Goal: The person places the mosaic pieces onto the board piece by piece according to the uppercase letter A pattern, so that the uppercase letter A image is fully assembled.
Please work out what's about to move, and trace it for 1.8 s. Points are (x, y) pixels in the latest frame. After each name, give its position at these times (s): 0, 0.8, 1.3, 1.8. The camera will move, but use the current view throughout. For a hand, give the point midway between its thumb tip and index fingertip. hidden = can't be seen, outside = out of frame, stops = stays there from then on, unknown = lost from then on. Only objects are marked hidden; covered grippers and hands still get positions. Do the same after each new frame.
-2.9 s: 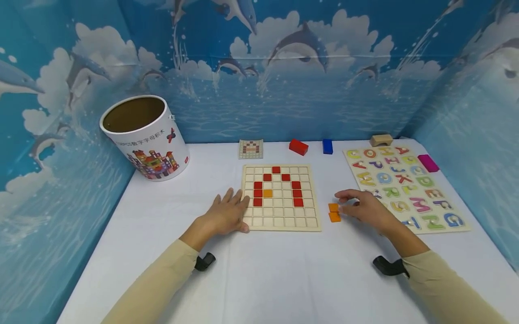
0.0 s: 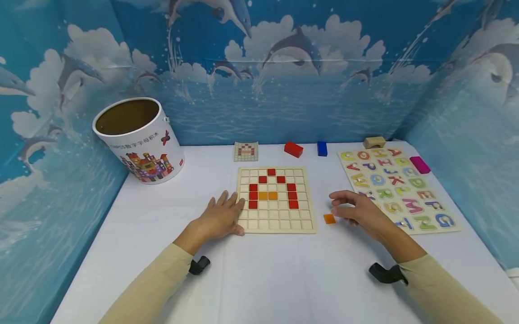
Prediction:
orange square mosaic tile: (329, 219) (328, 219) (314, 203) (300, 187)
right hand: (338, 203) (332, 220) (327, 200) (308, 188)

